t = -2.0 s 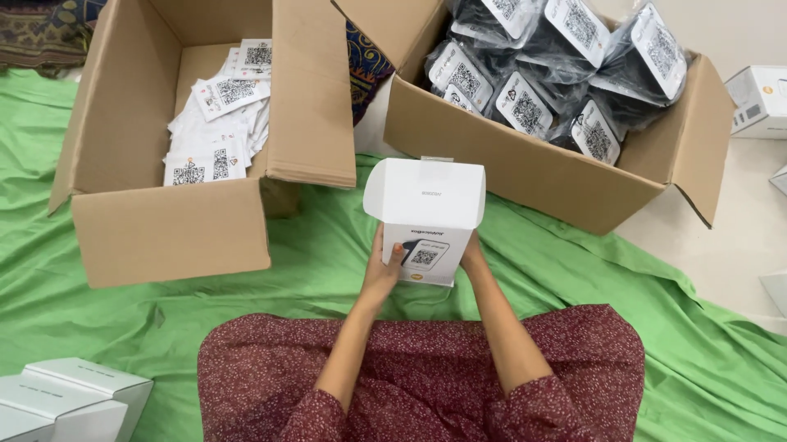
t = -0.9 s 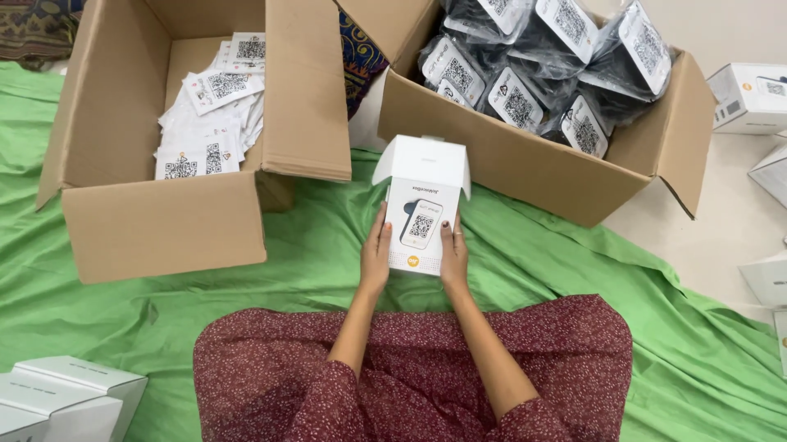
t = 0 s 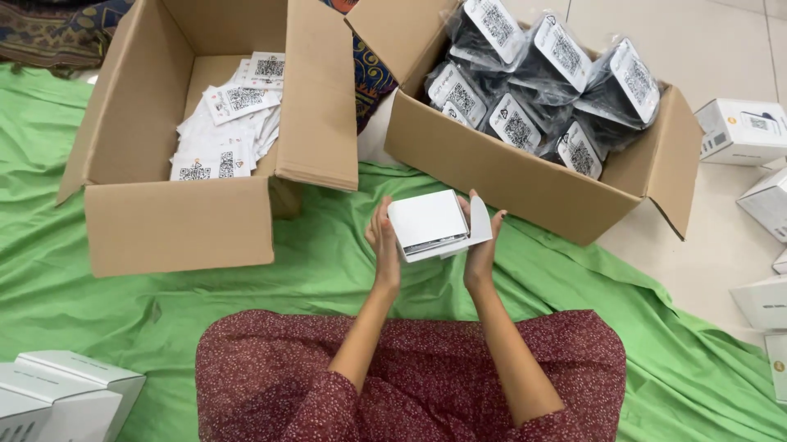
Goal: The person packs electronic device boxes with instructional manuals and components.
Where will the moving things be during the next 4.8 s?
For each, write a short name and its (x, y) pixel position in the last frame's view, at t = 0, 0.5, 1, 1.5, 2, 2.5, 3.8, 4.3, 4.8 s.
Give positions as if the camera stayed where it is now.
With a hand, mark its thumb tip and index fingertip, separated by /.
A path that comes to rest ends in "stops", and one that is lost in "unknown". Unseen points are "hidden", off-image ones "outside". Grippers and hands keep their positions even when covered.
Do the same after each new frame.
left hand: (386, 221)/(388, 200) (405, 247)/(376, 197) (394, 225)/(377, 199) (392, 218)/(379, 198) (409, 218)/(417, 195) (415, 197)/(411, 185) (406, 189)/(394, 186) (421, 198)/(420, 192) (419, 195)/(418, 196)
right hand: (508, 215)/(477, 191) (491, 214)/(462, 194) (468, 193)/(452, 186) (452, 197)/(453, 180) (453, 194)/(448, 189) (421, 196)/(417, 181) (436, 186)/(439, 189) (425, 191)/(422, 173) (426, 190)/(425, 176)

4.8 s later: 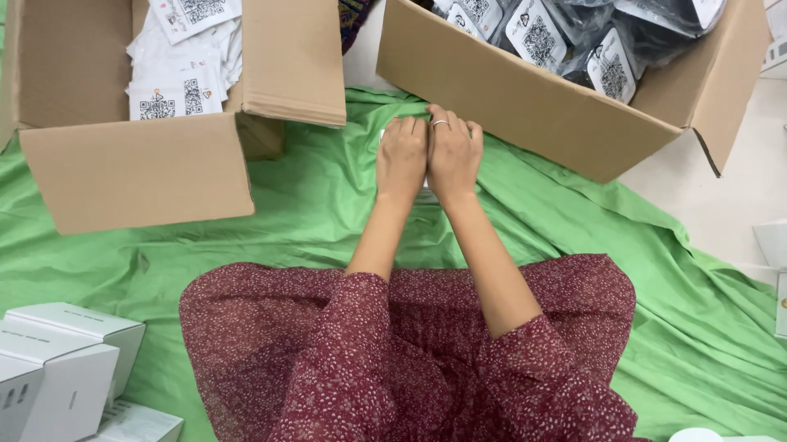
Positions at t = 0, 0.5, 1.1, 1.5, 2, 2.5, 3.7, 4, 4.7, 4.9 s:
left hand: (423, 132)/(421, 134) (415, 130)/(409, 110) (426, 140)/(428, 117) (411, 131)/(410, 110) (427, 169)/(418, 120) (430, 194)/(413, 140) (428, 190)/(417, 131) (436, 182)/(403, 125) (409, 170)/(379, 140) (413, 167)/(376, 138)
right hand: (431, 126)/(431, 109) (431, 120)/(436, 109) (432, 123)/(437, 104) (430, 123)/(429, 101) (431, 123)/(433, 110) (436, 121)/(438, 110) (452, 120)/(450, 109) (483, 110)/(481, 101) (428, 167)/(439, 134) (434, 162)/(453, 131)

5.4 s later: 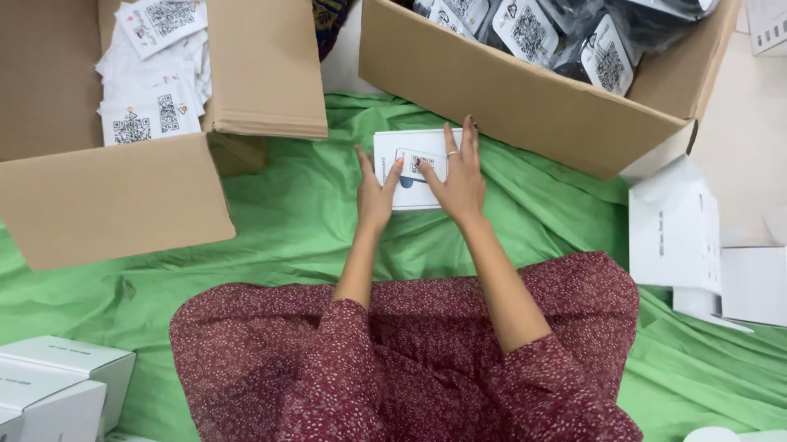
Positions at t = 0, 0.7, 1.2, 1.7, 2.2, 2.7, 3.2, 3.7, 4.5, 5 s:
white JioVoiceBox carton: (421, 169) (366, 127) outside outside outside outside hidden hidden hidden hidden
white JioVoiceBox carton: (674, 236) (674, 236) (674, 236) (674, 236) (674, 236) (674, 236) (674, 236) (636, 216) (742, 270) outside
left hand: (399, 161)/(357, 144) (311, 145)/(294, 101) outside outside outside outside (597, 84)/(579, 26) (617, 194)/(583, 177) (746, 275)/(722, 215) (780, 226)/outside
right hand: (422, 164)/(451, 123) (434, 121)/(438, 71) outside/(4, 244) outside outside outside (659, 124)/(678, 82) (696, 217)/(704, 216) (781, 304)/(756, 294) outside

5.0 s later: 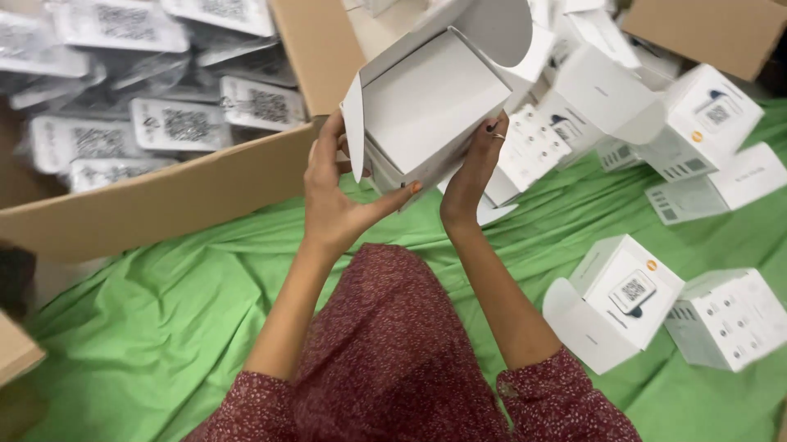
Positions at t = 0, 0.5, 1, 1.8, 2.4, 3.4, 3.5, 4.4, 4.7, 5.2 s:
white JioVoiceBox carton: (430, 110) (104, 328) (87, 381) (113, 372) (123, 375) (169, 343) (173, 344) (167, 338) stops
left hand: (416, 189)/(344, 106) (177, 374)/(42, 405) (96, 410)/(74, 402) (111, 402)/(64, 392) outside/(48, 436) (202, 374)/(155, 341) (181, 360)/(149, 335) (185, 358)/(143, 329) (200, 362)/(153, 326) (193, 355)/(137, 328)
right hand: (489, 128)/(499, 105) (186, 257)/(178, 242) (153, 315)/(151, 297) (191, 313)/(184, 292) (174, 355)/(169, 341) (180, 324)/(185, 319) (183, 325)/(191, 322) (182, 326)/(187, 323) (175, 328)/(175, 322) (168, 326)/(169, 314)

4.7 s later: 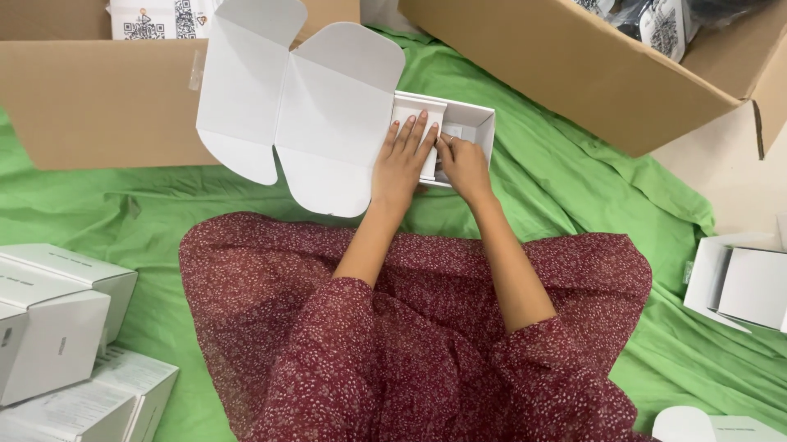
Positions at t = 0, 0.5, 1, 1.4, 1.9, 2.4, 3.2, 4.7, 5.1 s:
white JioVoiceBox carton: (437, 142) (441, 142) (445, 137) (440, 129) (442, 125) (443, 160) stops
plastic-wrapped QR code speaker: (662, 28) (662, 28) (662, 28) (662, 28) (662, 28) (662, 28) (665, 66) (518, 114) (480, 168)
left hand: (420, 180)/(434, 124) (426, 172)/(428, 115) (431, 190)/(438, 117) (429, 181)/(436, 107) (442, 189)/(434, 105) (580, 43)/(586, 7) (627, 66)/(599, 48) (465, 114)/(416, 45) (469, 158)/(453, 112)
right hand: (439, 141)/(437, 135) (442, 135)/(445, 127) (445, 131)/(442, 125) (443, 118)/(442, 117) (442, 131)/(448, 108) (630, 51)/(655, 18) (653, 103)/(655, 103) (541, 89)/(537, 62) (477, 140)/(467, 111)

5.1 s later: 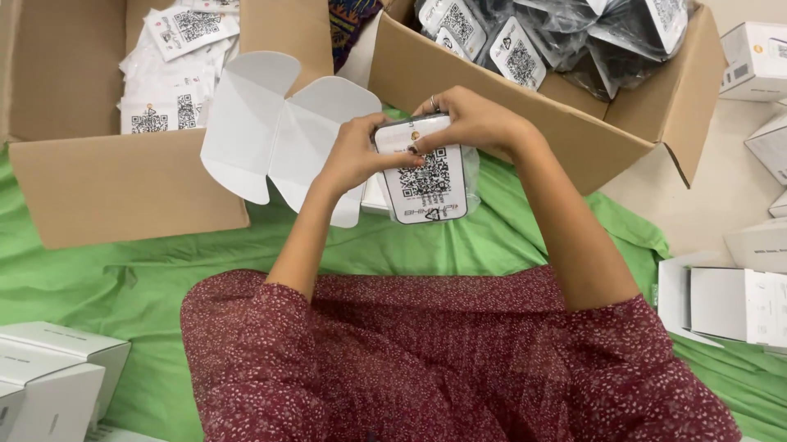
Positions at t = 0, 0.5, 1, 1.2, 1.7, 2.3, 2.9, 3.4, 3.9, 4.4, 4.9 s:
white JioVoiceBox carton: (400, 190) (400, 190) (401, 183) (399, 184) (397, 176) (401, 172) (401, 173) (399, 183) stops
plastic-wrapped QR code speaker: (424, 171) (399, 163) (405, 170) (405, 174) (395, 168) (400, 168) (399, 171) stops
left hand: (419, 168)/(401, 132) (383, 162)/(375, 172) (381, 175)/(362, 180) (389, 181)/(362, 177) (369, 174)/(349, 172) (398, 204)/(398, 146) (411, 169)/(380, 136) (393, 169)/(386, 154) (394, 170)/(392, 151) (391, 169)/(387, 151) (394, 168)/(388, 137)
right hand: (425, 154)/(415, 133) (403, 160)/(413, 133) (422, 152)/(429, 139) (423, 160)/(429, 149) (410, 206)/(419, 150) (409, 204)/(407, 156) (407, 193)/(405, 161) (399, 181)/(410, 153) (398, 179)/(413, 150) (397, 178)/(415, 153) (399, 175)/(422, 144)

